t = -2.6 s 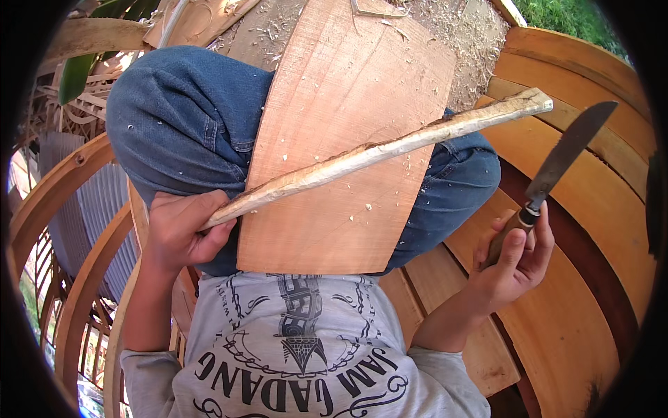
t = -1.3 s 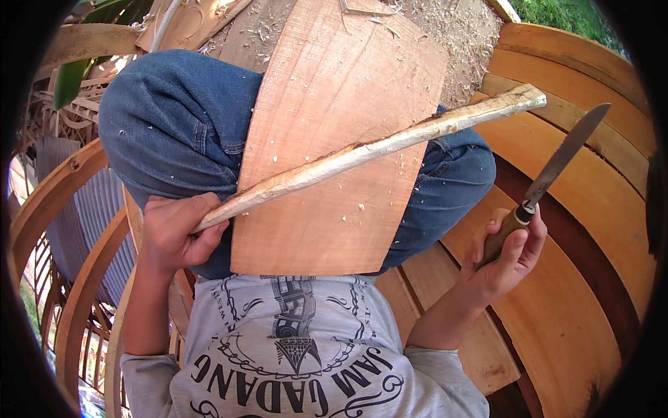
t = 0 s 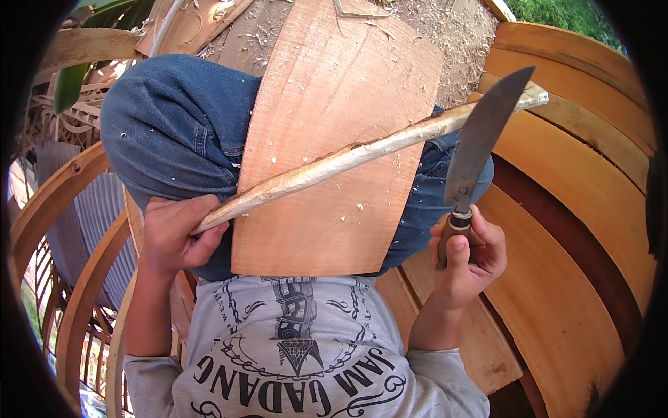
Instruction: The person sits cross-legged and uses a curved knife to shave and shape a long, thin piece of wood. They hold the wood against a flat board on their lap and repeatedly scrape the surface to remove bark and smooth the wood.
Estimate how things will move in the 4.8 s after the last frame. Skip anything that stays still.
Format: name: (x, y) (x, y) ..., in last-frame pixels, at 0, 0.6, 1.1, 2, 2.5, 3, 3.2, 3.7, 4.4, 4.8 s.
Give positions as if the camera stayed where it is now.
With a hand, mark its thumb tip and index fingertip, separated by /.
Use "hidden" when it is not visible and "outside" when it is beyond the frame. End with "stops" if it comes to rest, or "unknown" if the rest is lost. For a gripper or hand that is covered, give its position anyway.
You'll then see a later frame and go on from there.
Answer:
curved knife with wooden handle: (472, 157) (505, 161) (530, 170) (444, 154) (543, 172) (546, 181) (432, 158) (506, 168) (552, 176) (454, 155)
long thin wooden stick: (360, 155) (363, 158) (358, 156) (353, 153) (357, 156) (353, 154) (348, 144) (355, 154) (356, 151) (352, 150)
right hand: (448, 238)/(464, 215) (482, 241)/(490, 215) (492, 235)/(502, 213) (468, 237)/(477, 213) (517, 247)/(514, 216) (516, 243)/(523, 215) (463, 233)/(471, 211) (505, 248)/(498, 218) (508, 242)/(519, 213) (472, 237)/(486, 207)

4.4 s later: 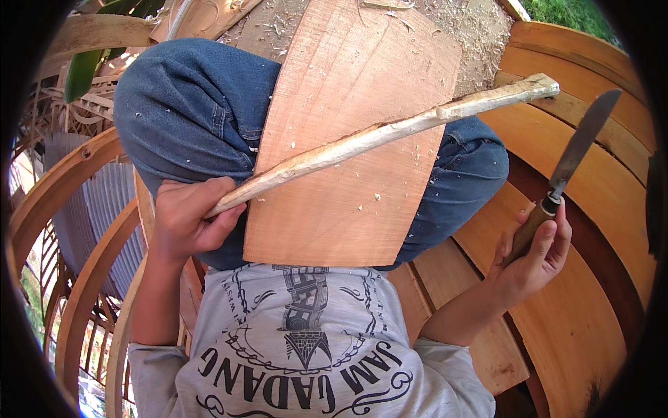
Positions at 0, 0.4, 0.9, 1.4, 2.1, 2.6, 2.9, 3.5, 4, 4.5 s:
curved knife with wooden handle: (567, 167) (472, 143) (417, 137) (478, 143) (410, 173) (530, 133) (428, 148) (401, 122) (391, 170) (545, 126)
long thin wooden stick: (374, 137) (370, 136) (352, 122) (345, 94) (424, 84) (379, 109) (425, 129) (410, 96) (424, 80) (388, 104)
left hand: (237, 202)/(232, 192) (239, 202)/(233, 192) (241, 197)/(235, 187) (246, 200)/(240, 192) (296, 256)/(282, 243) (280, 270)/(273, 262) (314, 278)/(303, 268) (314, 293)/(295, 271) (309, 316)/(292, 285) (288, 294)/(282, 285)
right hand: (524, 232)/(535, 203) (489, 226)/(503, 197) (434, 217)/(450, 194) (452, 217)/(467, 184) (415, 211)/(439, 208) (524, 161)/(500, 175) (461, 142)/(465, 172) (457, 133)/(456, 156) (452, 162)/(449, 188) (526, 122)/(510, 138)

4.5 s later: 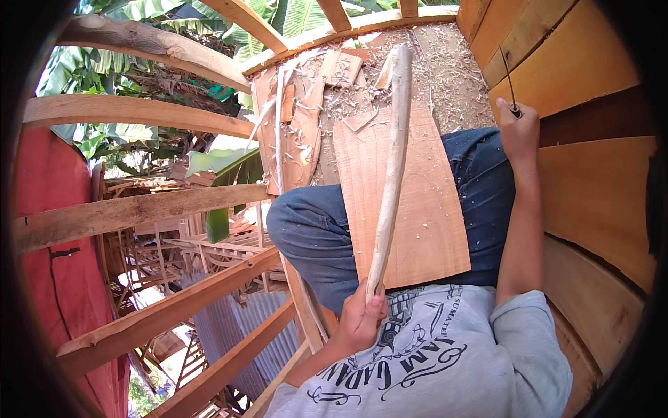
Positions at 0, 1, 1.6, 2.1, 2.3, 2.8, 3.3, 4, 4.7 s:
curved knife with wooden handle: (510, 86) (440, 140) (501, 69) (400, 142) (401, 158) (394, 164) (395, 176) (393, 170) (444, 119)
long thin wooden stick: (395, 172) (420, 170) (385, 181) (378, 191) (384, 196) (382, 206) (390, 205) (385, 204) (383, 201)
left hand: (380, 295)/(384, 298) (391, 276)/(389, 274) (360, 283)/(361, 283) (339, 277)/(339, 278) (340, 281)/(338, 282) (337, 275)/(333, 279) stops
right hand: (496, 101)/(501, 122) (471, 138)/(476, 146) (494, 90)/(507, 109) (410, 166)/(434, 171) (416, 167)/(440, 170) (403, 188)/(423, 187) (405, 193)/(426, 191) (406, 184)/(425, 184) (433, 153)/(441, 153)

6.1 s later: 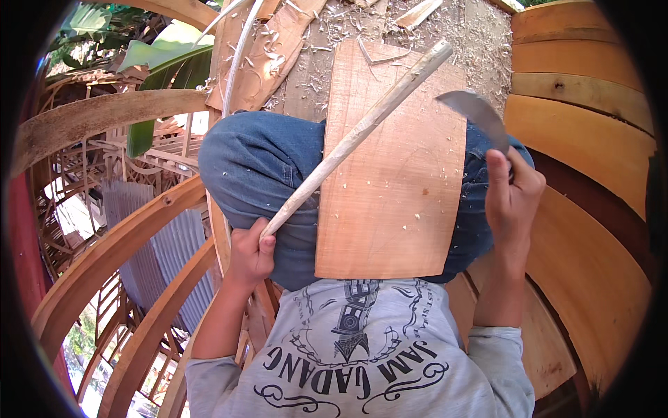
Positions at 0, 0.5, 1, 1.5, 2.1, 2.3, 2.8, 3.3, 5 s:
curved knife with wooden handle: (484, 117) (416, 96) (371, 113) (548, 84) (485, 56) (529, 67) (389, 111) (551, 66) (418, 74)
long thin wooden stick: (352, 140) (349, 138) (335, 132) (346, 126) (343, 126) (349, 129) (348, 134) (356, 136) (351, 127)
right hand: (516, 134)/(517, 167) (439, 120)/(456, 147) (384, 146)/(421, 158) (535, 109)/(533, 150) (471, 93)/(483, 132) (512, 98)/(516, 135) (396, 134)/(443, 144) (535, 92)/(531, 137) (415, 113)/(445, 131)

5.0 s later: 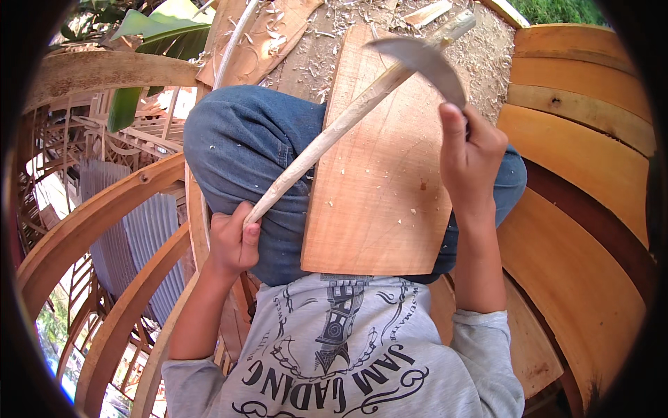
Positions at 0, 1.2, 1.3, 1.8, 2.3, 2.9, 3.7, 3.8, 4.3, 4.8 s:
curved knife with wooden handle: (434, 68) (370, 142) (457, 60) (452, 51) (458, 45) (529, 54) (512, 66) (504, 60) (464, 79) (464, 76)
long thin wooden stick: (352, 115) (359, 121) (362, 120) (354, 115) (349, 112) (338, 104) (298, 97) (305, 90) (428, 71) (448, 99)
left hand: (261, 218)/(256, 226) (262, 218)/(255, 227) (262, 218)/(255, 228) (259, 218)/(255, 226) (257, 217)/(254, 227) (250, 215)/(251, 229) (241, 191)/(250, 220) (259, 185)/(270, 213) (397, 131)/(391, 157) (416, 170)/(406, 183)
right hand: (428, 106)/(452, 129) (413, 118)/(439, 132) (437, 101)/(452, 123) (417, 105)/(436, 118) (429, 89)/(443, 108) (515, 77)/(496, 108) (494, 73)/(483, 93) (490, 72)/(481, 96) (468, 86)/(457, 95) (461, 82)/(464, 101)

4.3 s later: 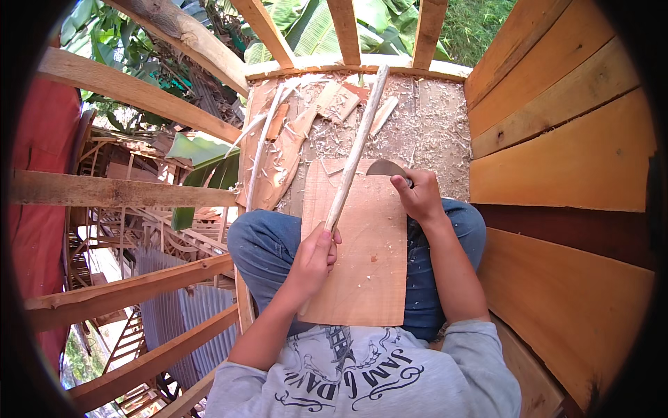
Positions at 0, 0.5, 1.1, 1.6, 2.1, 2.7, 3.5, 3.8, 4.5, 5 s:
curved knife with wooden handle: (391, 170) (392, 167) (423, 126) (417, 131) (419, 131) (416, 134) (429, 132) (424, 135) (344, 195) (344, 186)
long thin wooden stick: (345, 183) (372, 194) (363, 200) (302, 180) (319, 182) (316, 181) (352, 193) (331, 188) (339, 185) (337, 183)
left hand: (327, 228)/(339, 244) (353, 249)/(358, 259) (327, 274)/(333, 284) (293, 261)/(292, 261) (298, 258)/(291, 254) (295, 253)/(286, 252) (307, 252)/(294, 250) (303, 249)/(290, 253) (303, 257)/(297, 255) (301, 255)/(299, 251)
right hand: (388, 176)/(397, 183) (383, 176)/(406, 184) (423, 140)/(425, 167) (416, 144)/(420, 163) (418, 144)/(422, 164) (412, 147)/(417, 160) (420, 148)/(421, 150) (421, 152)/(421, 156) (340, 203)/(377, 206) (338, 197)/(384, 191)

